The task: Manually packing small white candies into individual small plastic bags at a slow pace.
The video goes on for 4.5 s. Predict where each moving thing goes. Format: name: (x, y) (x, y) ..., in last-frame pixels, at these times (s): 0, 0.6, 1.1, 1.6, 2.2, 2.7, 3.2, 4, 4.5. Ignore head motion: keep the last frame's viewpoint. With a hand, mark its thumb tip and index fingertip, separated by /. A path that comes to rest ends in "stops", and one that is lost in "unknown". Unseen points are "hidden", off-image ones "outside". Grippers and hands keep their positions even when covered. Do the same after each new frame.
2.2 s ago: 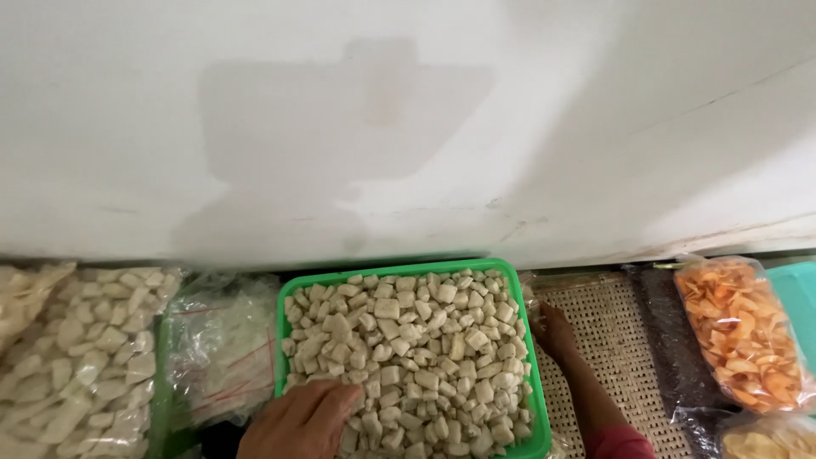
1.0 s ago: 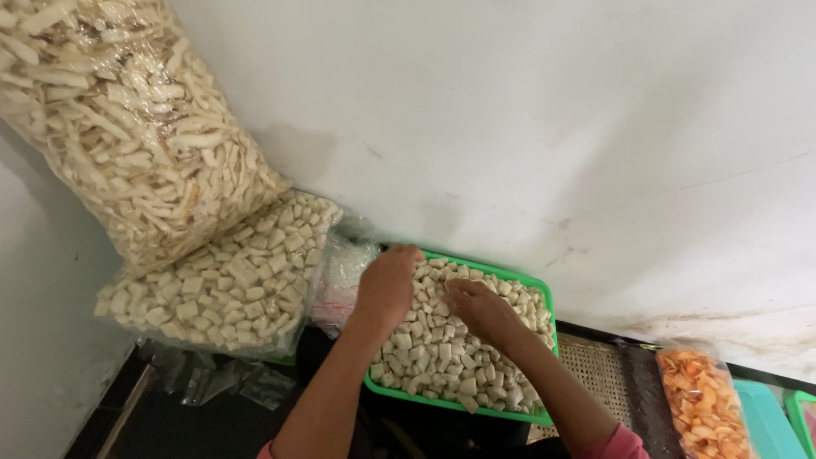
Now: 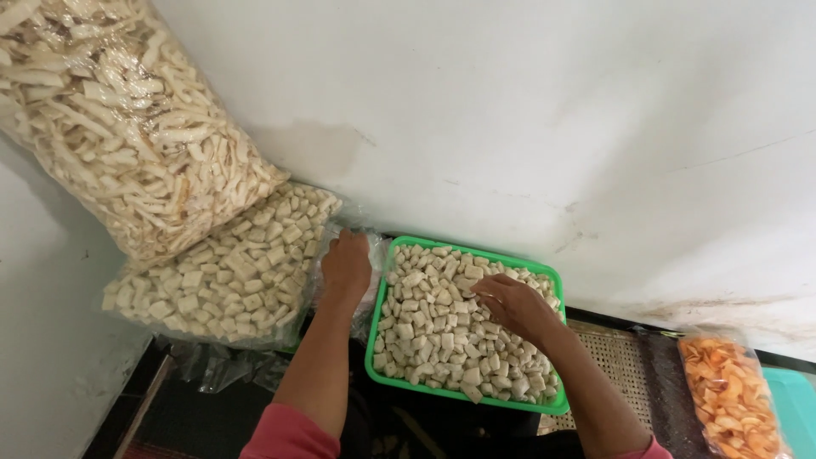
small clear zip bag with red seal line: (347, 245) (455, 264) (474, 266) (474, 268) (462, 303) (464, 290) (465, 287) (464, 296) (463, 284)
left hand: (357, 253)/(359, 254) (442, 278)/(436, 270) (442, 268)/(447, 265) (471, 293)/(463, 293) (462, 289)/(462, 281) (458, 289)/(448, 285) (464, 288)/(456, 279) (460, 283)/(459, 279) (443, 270)/(445, 271)
right hand: (483, 298)/(475, 290) (469, 279)/(473, 250) (507, 265)/(503, 251) (506, 262)/(503, 254) (480, 287)/(473, 279) (487, 281)/(479, 269) (474, 281)/(473, 279) (481, 293)/(473, 289) (487, 308)/(482, 292)

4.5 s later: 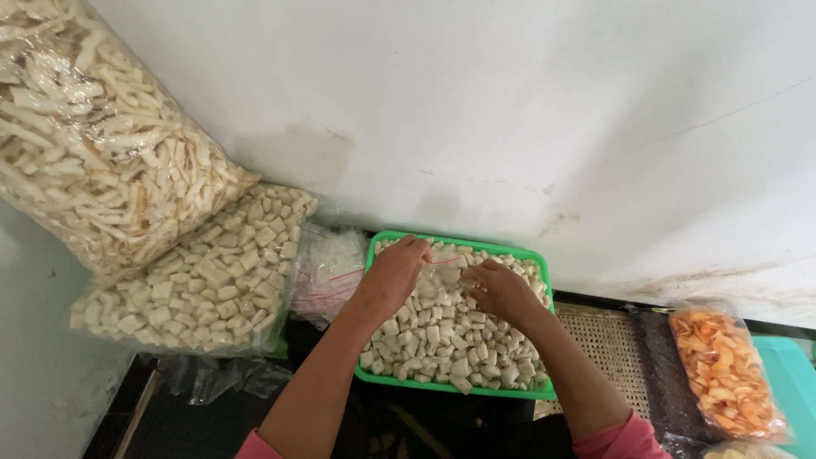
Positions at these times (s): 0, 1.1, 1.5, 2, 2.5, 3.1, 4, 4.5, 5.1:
left hand: (423, 262)/(425, 263) (427, 261)/(427, 264) (434, 267)/(431, 273) (447, 264)/(439, 272) (441, 260)/(438, 263) (433, 257)/(433, 261) (442, 265)/(442, 269) (443, 263)/(443, 268) (436, 260)/(435, 263)
right hand: (472, 295)/(466, 280) (478, 267)/(475, 260) (466, 265)/(462, 250) (480, 275)/(457, 271) (501, 255)/(477, 243) (475, 293)/(471, 286) (464, 271)/(460, 265) (469, 277)/(458, 264) (510, 298)/(508, 286)

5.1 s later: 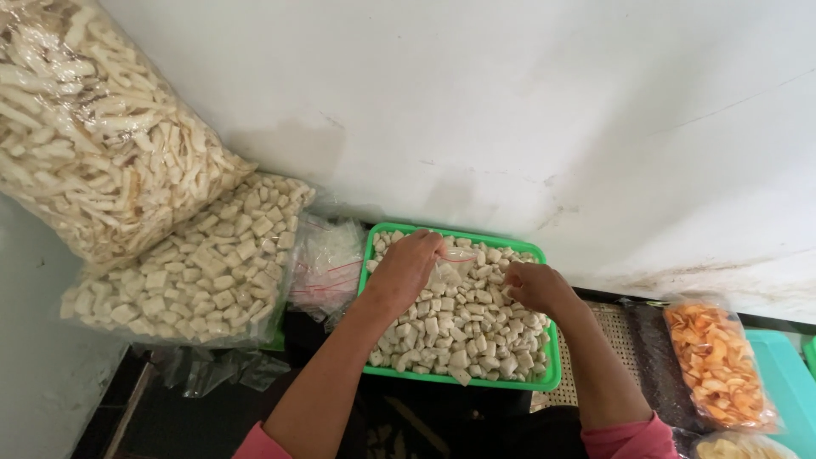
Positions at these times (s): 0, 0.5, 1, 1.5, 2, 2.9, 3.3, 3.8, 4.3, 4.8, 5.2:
small clear zip bag with red seal line: (451, 268) (459, 270) (458, 277) (461, 270) (459, 271) (461, 276) (460, 277) (459, 275) (459, 273) (459, 284) (456, 283)
left hand: (438, 254)/(437, 258) (445, 256)/(446, 261) (448, 258)/(450, 266) (447, 257)/(448, 261) (442, 254)/(442, 259) (445, 258)/(449, 263) (450, 258)/(451, 265) (448, 256)/(450, 262) (446, 255)/(451, 258) (447, 259)/(449, 265) (451, 259)/(456, 263)
right hand: (510, 293)/(507, 281) (474, 255)/(479, 243) (480, 264)/(469, 262) (513, 256)/(479, 245) (503, 298)/(487, 289) (478, 256)/(477, 250) (476, 265)/(470, 260) (494, 268)/(463, 261) (473, 264)/(465, 246) (475, 275)/(466, 269) (466, 284)/(462, 271)

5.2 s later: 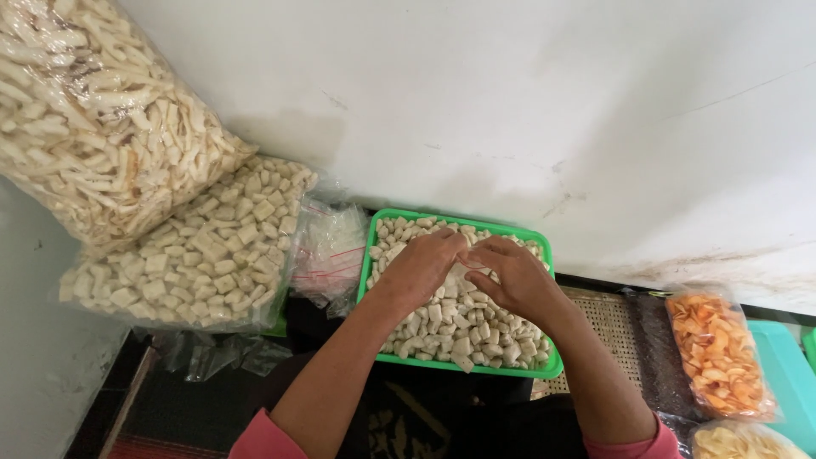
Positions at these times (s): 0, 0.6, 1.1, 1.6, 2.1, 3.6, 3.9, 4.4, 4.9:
right hand: (471, 277)/(466, 263) (510, 250)/(501, 236) (506, 278)/(501, 264) (502, 280)/(498, 265) (490, 252)/(490, 236) (514, 282)/(506, 276) (502, 257)/(504, 248) (480, 257)/(479, 251) (510, 246)/(477, 237)

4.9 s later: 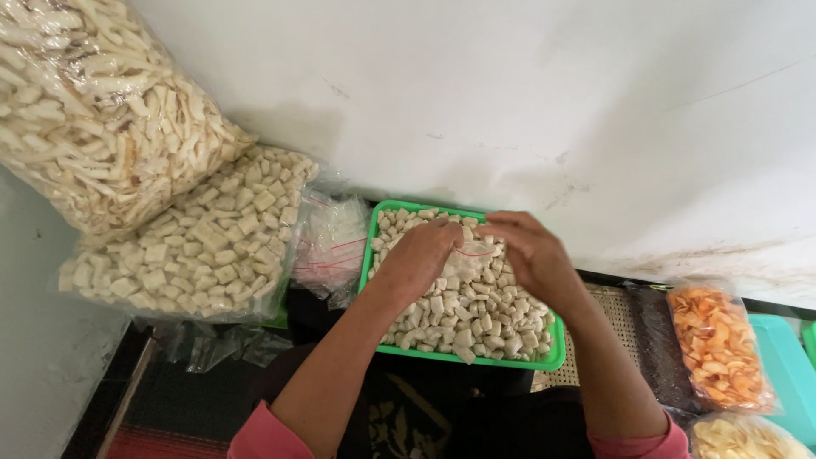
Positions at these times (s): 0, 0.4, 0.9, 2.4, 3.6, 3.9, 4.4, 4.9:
right hand: (511, 239)/(477, 230) (514, 270)/(508, 264) (513, 270)/(511, 266) (485, 252)/(476, 245) (507, 283)/(506, 277) (505, 286)/(506, 279) (501, 286)/(504, 281) (503, 264)/(508, 259)

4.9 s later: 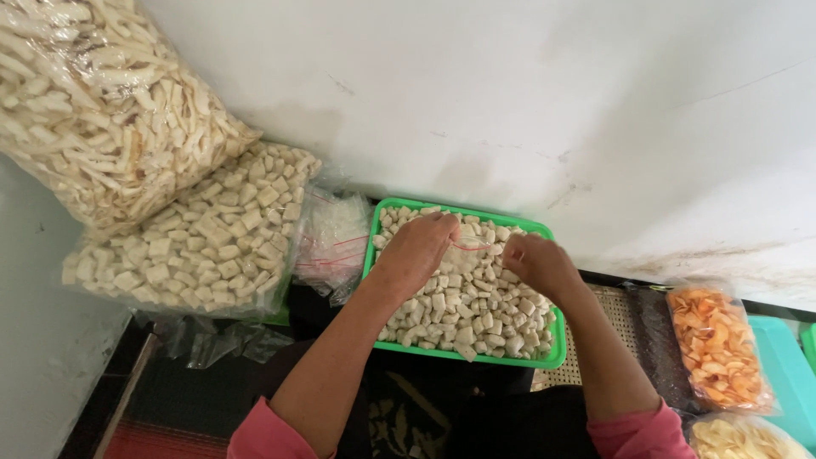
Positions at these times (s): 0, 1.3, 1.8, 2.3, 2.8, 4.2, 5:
small clear zip bag with red seal line: (464, 255) (465, 263) (465, 266) (467, 273) (470, 276) (590, 251) (558, 308)
left hand: (448, 237)/(448, 241) (457, 244)/(458, 247) (458, 245)/(458, 248) (463, 251)/(463, 251) (466, 250)/(464, 252) (464, 242)/(460, 239) (455, 242)/(452, 241)
right hand: (504, 263)/(509, 257) (477, 256)/(473, 249) (477, 262)/(474, 250) (477, 263)/(476, 255) (484, 257)/(477, 241) (619, 244)/(616, 244) (580, 308)/(576, 310)

